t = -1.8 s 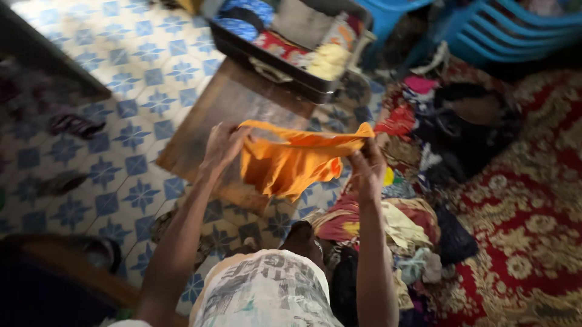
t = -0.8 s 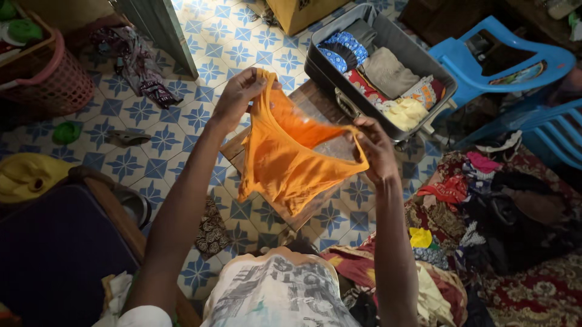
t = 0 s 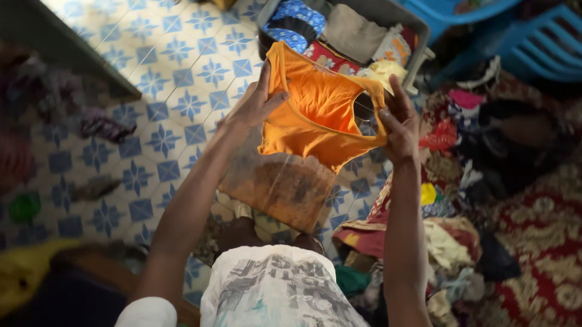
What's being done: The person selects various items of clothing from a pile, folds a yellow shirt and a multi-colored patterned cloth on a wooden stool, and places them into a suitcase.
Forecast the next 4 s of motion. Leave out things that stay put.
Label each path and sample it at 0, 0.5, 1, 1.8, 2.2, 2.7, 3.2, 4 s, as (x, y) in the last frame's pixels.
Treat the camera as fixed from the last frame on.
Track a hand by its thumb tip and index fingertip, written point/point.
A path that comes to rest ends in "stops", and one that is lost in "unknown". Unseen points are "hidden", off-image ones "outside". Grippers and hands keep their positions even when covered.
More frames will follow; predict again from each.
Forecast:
orange sleeveless top: (316, 114) (284, 148) (271, 173) (275, 168) (273, 165) (272, 162) (271, 175) (281, 152)
left hand: (286, 95)/(266, 58) (258, 156)/(257, 135) (234, 210)/(240, 206) (237, 218)/(236, 213) (252, 208)/(249, 204) (251, 184)/(262, 190) (234, 211)/(230, 198) (260, 130)/(248, 128)
right hand: (379, 113)/(392, 79) (319, 181)/(325, 164) (281, 225)/(286, 220) (279, 222)/(279, 221) (266, 211)/(264, 205) (270, 208)/(267, 203) (275, 245)/(274, 235) (315, 153)/(324, 152)

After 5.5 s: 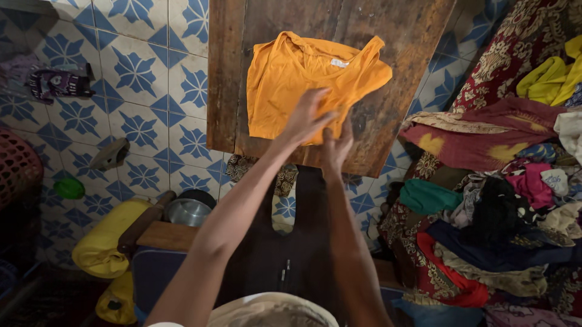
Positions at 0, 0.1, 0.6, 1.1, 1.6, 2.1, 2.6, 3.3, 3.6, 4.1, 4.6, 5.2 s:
orange sleeveless top: (305, 86) (301, 87) (307, 87) (284, 86) (282, 83) (288, 83) (327, 54) (307, 94) (305, 120) (306, 157) (312, 211) (321, 284)
left hand: (336, 115)/(326, 88) (355, 118)/(342, 78) (324, 69)/(319, 65) (259, 50)/(267, 55) (268, 84)/(233, 64) (278, 87)/(276, 83) (299, 82)/(297, 70) (291, 96)/(274, 81) (294, 113)/(291, 105) (283, 143)/(290, 136) (285, 191)/(288, 171) (288, 258)/(295, 237)
right hand: (327, 132)/(342, 115) (318, 128)/(330, 115) (288, 137)/(302, 108) (255, 149)/(259, 116) (301, 110)/(325, 95) (303, 100)/(304, 97) (344, 106)/(344, 99) (318, 104)/(346, 96) (321, 125)/(323, 116) (331, 155)/(333, 143) (348, 216)/(358, 194) (372, 310)/(380, 277)

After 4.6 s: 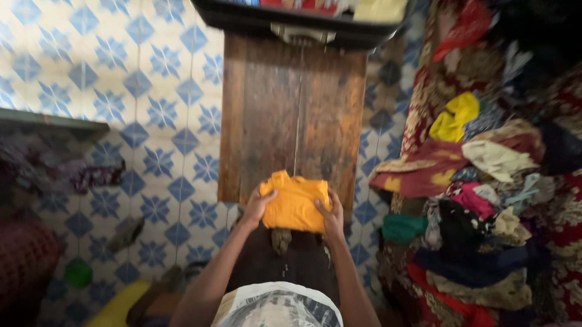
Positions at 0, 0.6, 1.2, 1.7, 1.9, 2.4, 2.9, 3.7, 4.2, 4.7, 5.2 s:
orange sleeveless top: (295, 203) (301, 231) (391, 245) (492, 260) (497, 247) (507, 195) (502, 78) outside outside outside outside
left hand: (276, 191)/(277, 181) (279, 210)/(283, 203) (370, 228)/(371, 221) (468, 247)/(458, 229) (472, 228)/(454, 213) (477, 177)/(474, 172) (464, 68)/(460, 65) outside outside outside outside
right hand: (316, 201)/(322, 190) (330, 232)/(333, 217) (421, 246)/(421, 229) (526, 259)/(518, 241) (534, 252)/(528, 230) (545, 195)/(530, 181) (546, 70)/(529, 58) outside outside outside outside

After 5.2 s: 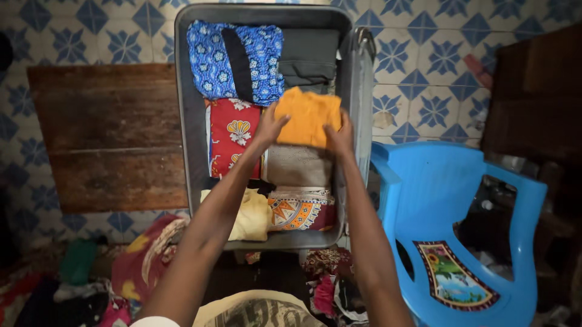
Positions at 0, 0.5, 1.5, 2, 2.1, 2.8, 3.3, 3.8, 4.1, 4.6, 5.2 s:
orange sleeveless top: (307, 119) (306, 47) (308, 57) (306, 55) (308, 58) (303, 56) (303, 56) (303, 56) (303, 56) hidden hidden
left hand: (287, 117)/(280, 102) (288, 52)/(271, 21) (306, 70)/(305, 40) (306, 71)/(306, 40) (304, 74)/(306, 41) (309, 103)/(303, 79) (267, 184)/(266, 163) (153, 255)/(147, 238) (83, 317)/(75, 306) outside outside
right hand: (325, 126)/(335, 109) (329, 62)/(336, 38) (315, 66)/(316, 41) (309, 73)/(317, 51) (300, 94)/(308, 74) (288, 117)/(299, 97) (267, 150)/(279, 130) (153, 244)/(156, 224) (59, 302)/(53, 281) outside outside

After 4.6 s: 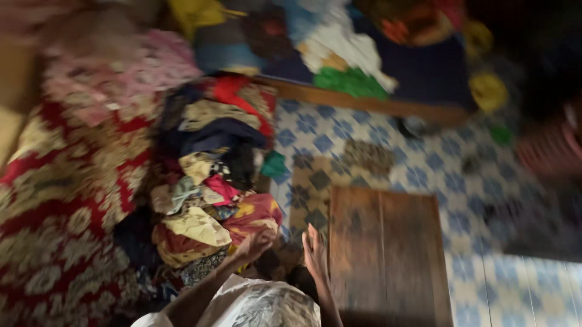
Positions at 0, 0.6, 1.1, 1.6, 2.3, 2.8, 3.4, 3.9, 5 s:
pink multicolored patterned cloth: hidden hidden (166, 167) (166, 167) (166, 167) (167, 169) (157, 160) (101, 187) (274, 135)
left hand: (273, 241)/(275, 230) (271, 214)/(268, 204) (228, 198)/(224, 193) (214, 203)/(207, 203) (210, 169)/(206, 172) (241, 178)/(238, 183) (235, 174)/(231, 180) (228, 175)/(220, 180) (283, 171)/(276, 174)
right hand: (305, 234)/(311, 223) (292, 183)/(290, 175) (237, 170)/(234, 167) (208, 168)/(206, 168) (177, 163)/(173, 164) (169, 175)/(168, 175) (149, 155)/(143, 156) (177, 142)/(169, 149) (279, 62)/(270, 76)

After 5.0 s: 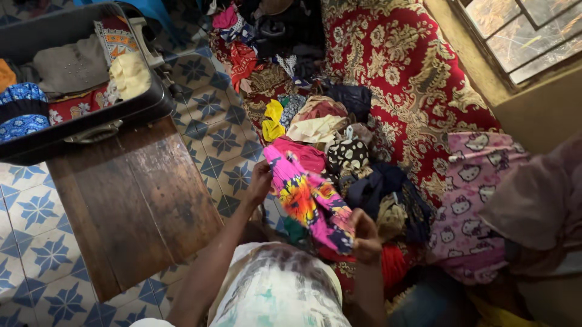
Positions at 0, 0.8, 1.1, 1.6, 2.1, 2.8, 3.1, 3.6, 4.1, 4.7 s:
pink multicolored patterned cloth: (307, 198) (289, 261) (225, 304) outside outside outside outside outside (57, 237) outside
left hand: (277, 167)/(281, 161) (269, 316)/(270, 312) outside outside outside outside outside outside outside outside
right hand: (350, 240)/(347, 222) outside/(288, 307) outside/(260, 302) outside outside (37, 199)/(30, 207) outside outside outside outside

